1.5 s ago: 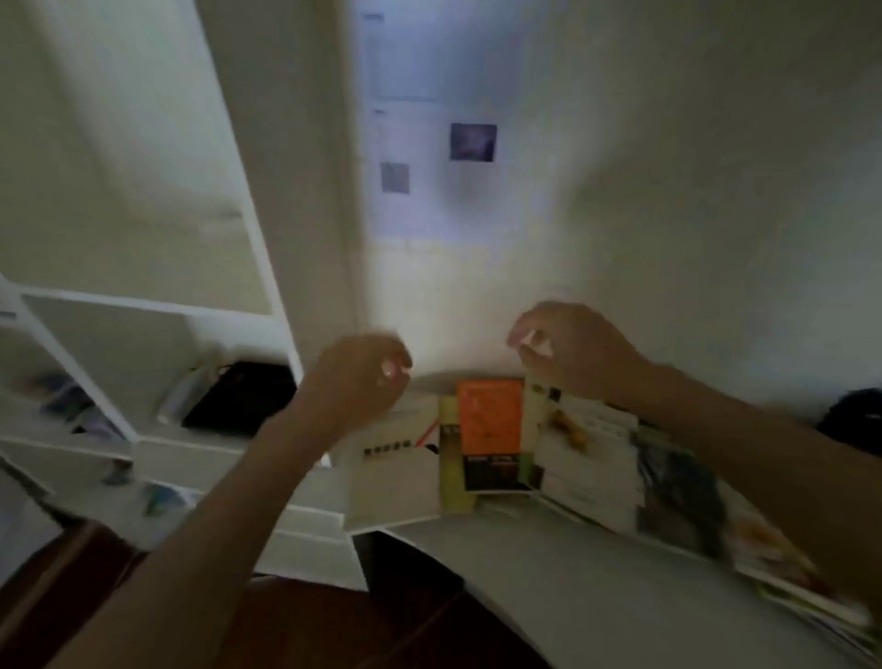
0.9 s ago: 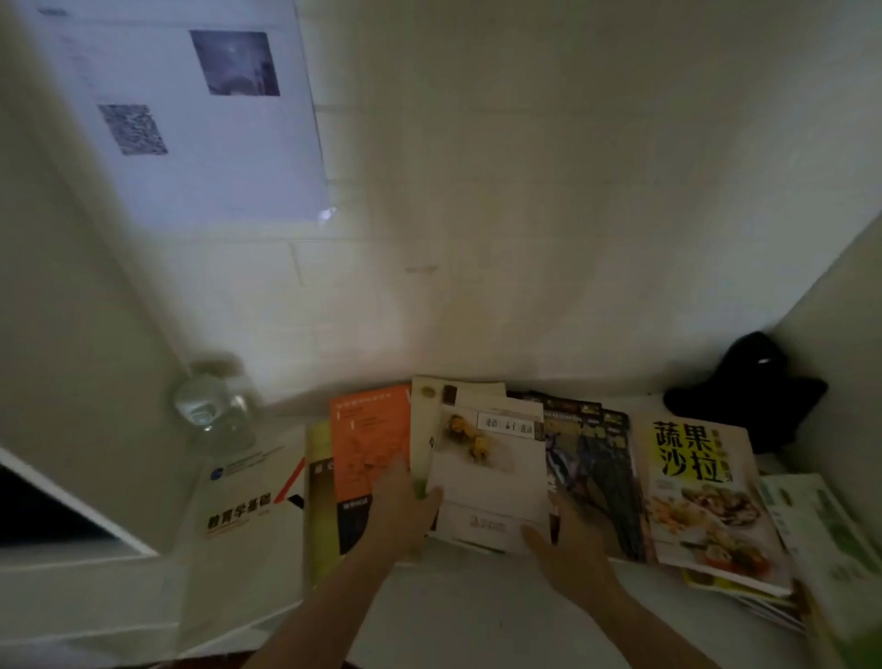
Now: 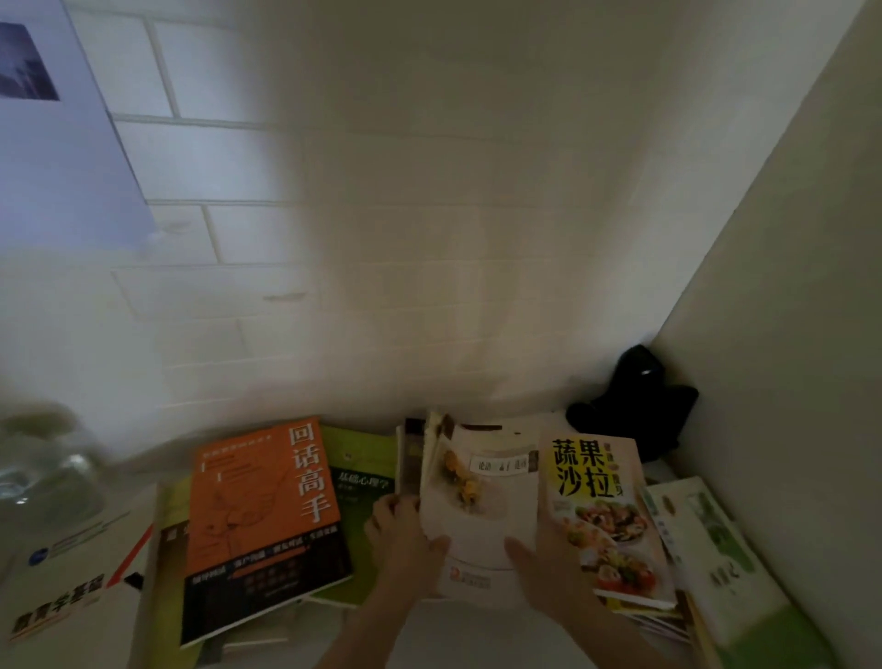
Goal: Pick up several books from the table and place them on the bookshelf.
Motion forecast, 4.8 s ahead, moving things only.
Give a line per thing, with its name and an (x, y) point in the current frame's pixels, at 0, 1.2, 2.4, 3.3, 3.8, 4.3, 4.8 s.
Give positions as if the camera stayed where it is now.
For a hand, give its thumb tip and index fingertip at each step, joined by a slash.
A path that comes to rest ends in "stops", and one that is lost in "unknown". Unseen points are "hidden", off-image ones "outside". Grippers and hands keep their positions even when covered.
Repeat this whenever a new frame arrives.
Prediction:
stack of thin books with white illustrated cover: (480, 508) (500, 545) (524, 629) (529, 647) (532, 657) (528, 661) (524, 659)
left hand: (442, 529)/(412, 492) (468, 574)/(443, 504) (474, 668)/(445, 578) (450, 588)/(446, 525) (442, 562)/(440, 563) (408, 613)/(406, 587) (384, 614)/(395, 575)
right hand: (502, 535)/(513, 501) (513, 555)/(531, 510) (526, 660)/(578, 604) (538, 631)/(562, 585) (539, 638)/(566, 591) stops

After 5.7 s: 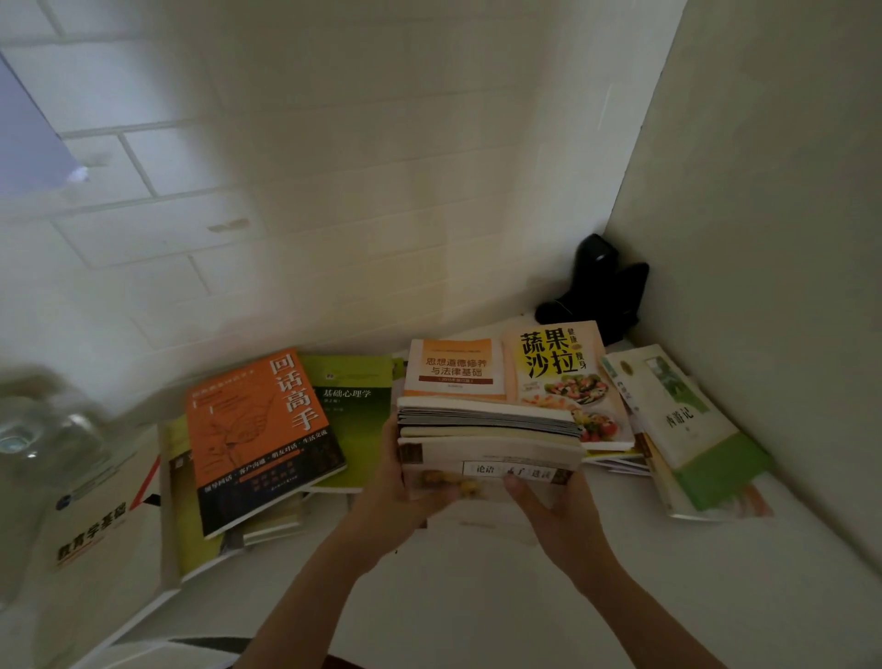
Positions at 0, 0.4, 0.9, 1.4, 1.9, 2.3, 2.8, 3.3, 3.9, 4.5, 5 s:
stack of thin books with white illustrated cover: (485, 466) (485, 465) (403, 404) hidden hidden hidden hidden hidden hidden hidden hidden
left hand: (455, 493)/(427, 414) (443, 490)/(421, 438) (364, 442)/(339, 396) unknown
right hand: (510, 484)/(528, 449) (511, 483)/(536, 433) (451, 413)/(467, 355) unknown

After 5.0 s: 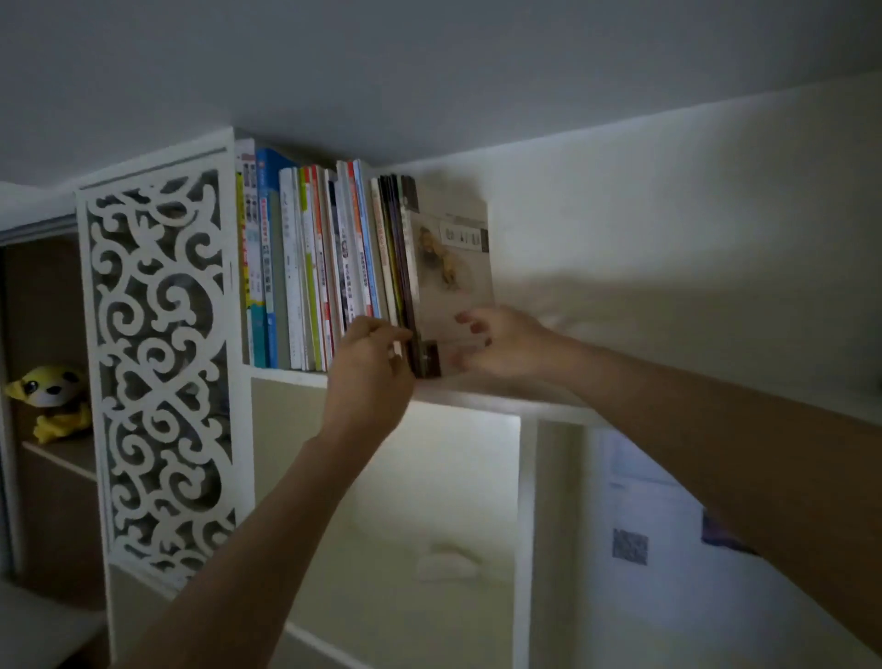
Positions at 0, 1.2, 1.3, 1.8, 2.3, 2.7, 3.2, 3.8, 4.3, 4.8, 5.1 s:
left hand: (398, 353)/(408, 329) outside outside outside outside outside outside outside outside outside outside
right hand: (446, 363)/(452, 317) outside outside outside outside outside outside outside outside outside outside

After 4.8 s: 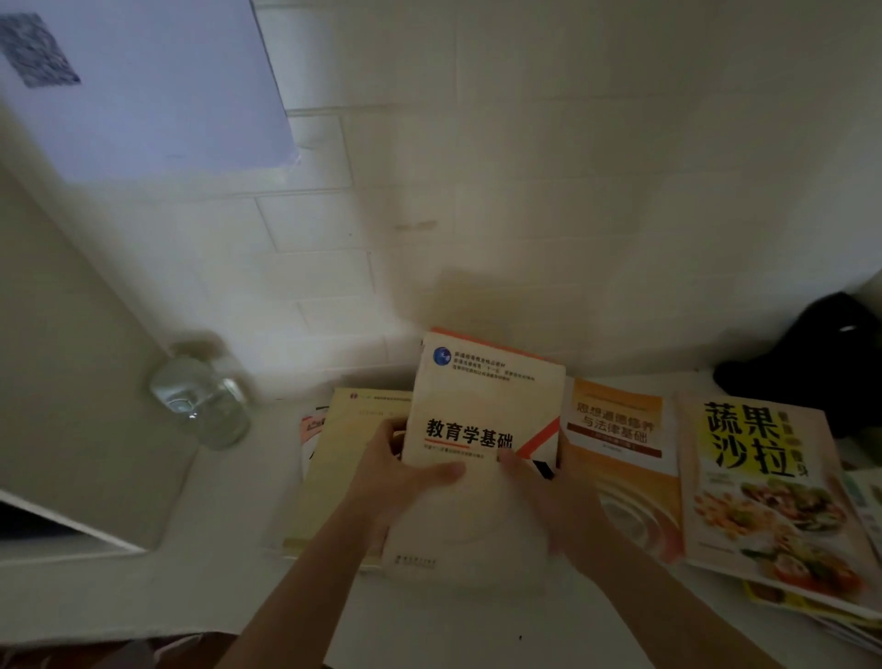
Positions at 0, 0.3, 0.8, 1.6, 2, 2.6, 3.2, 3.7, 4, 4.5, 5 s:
white textbook with red stripe: (475, 466) (383, 435) (338, 450) outside hidden hidden hidden hidden hidden hidden hidden
orange and black book: hidden (377, 331) (322, 383) outside hidden hidden hidden hidden hidden hidden hidden
yellow-green history textbook: hidden (363, 318) (290, 374) hidden hidden hidden hidden hidden hidden hidden hidden
green psychology textbook: hidden (370, 306) (299, 359) hidden hidden hidden hidden hidden hidden hidden hidden
left hand: (465, 473)/(425, 429) (365, 488)/(315, 416) (330, 512)/(298, 451) outside unknown
right hand: (500, 453)/(520, 423) (406, 439)/(443, 370) (361, 456)/(378, 410) (65, 463)/(78, 382) unknown

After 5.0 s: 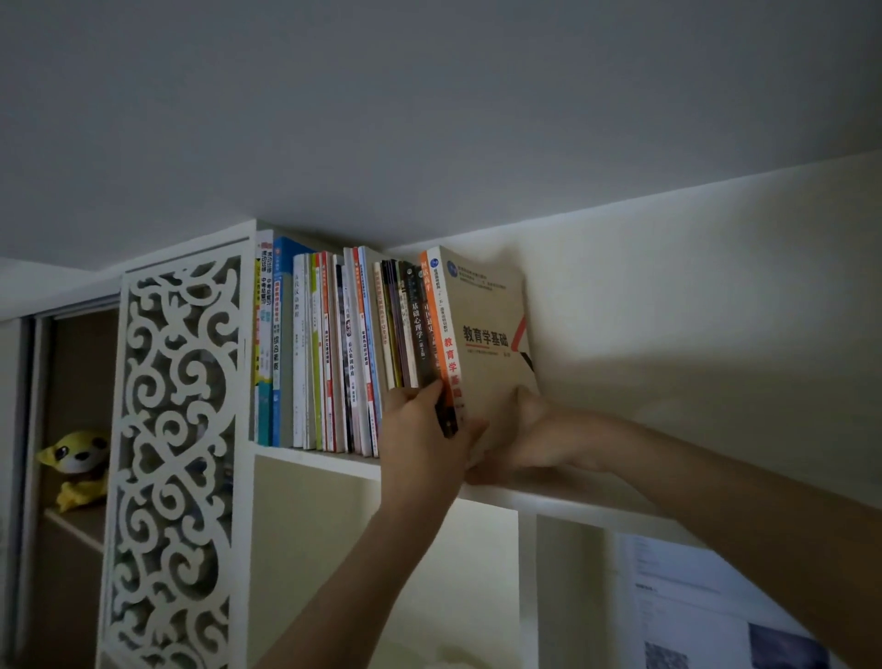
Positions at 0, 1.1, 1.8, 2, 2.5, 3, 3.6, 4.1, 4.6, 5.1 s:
left hand: (479, 417)/(447, 376) (470, 430)/(448, 385) outside outside outside outside unknown
right hand: (459, 479)/(479, 407) (463, 462)/(477, 428) outside unknown

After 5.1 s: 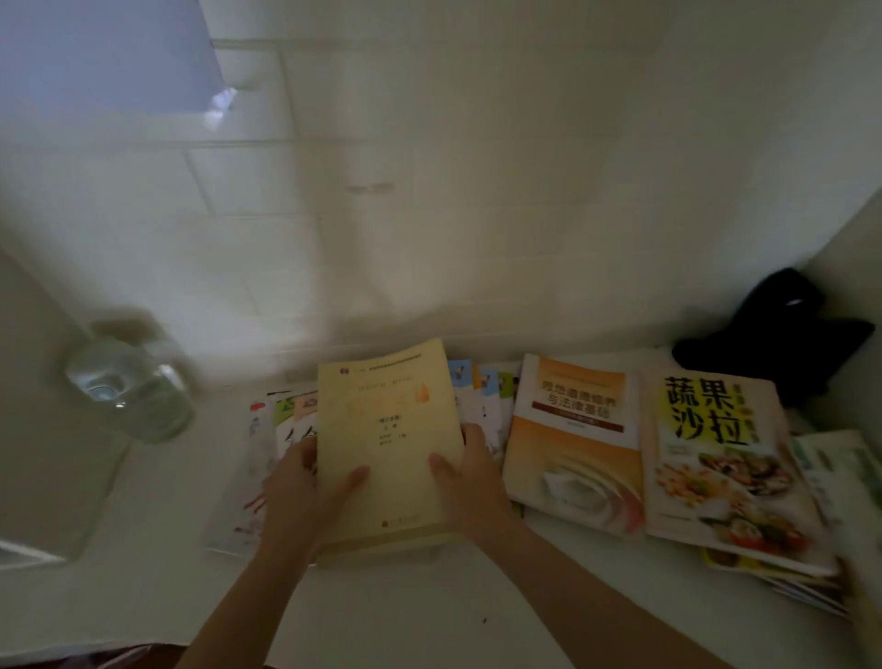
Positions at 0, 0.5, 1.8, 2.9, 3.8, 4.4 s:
pale yellow textbook: (389, 448) (597, 435) (634, 528) (580, 588) (632, 607) (632, 607)
orange and white textbook: (579, 444) hidden (607, 449) hidden hidden hidden
salad cookbook: (730, 466) (730, 466) (730, 466) (730, 466) (714, 462) (623, 452)
left hand: (371, 467)/(332, 440) (557, 433)/(525, 409) (560, 542)/(543, 485) (505, 597)/(454, 524) (709, 509)/(652, 490) (620, 459)/(589, 443)
right hand: (433, 454)/(444, 433) (622, 455)/(643, 434) (621, 564)/(659, 519) (612, 573)/(616, 559) (794, 540)/(798, 552) (739, 514)/(812, 512)

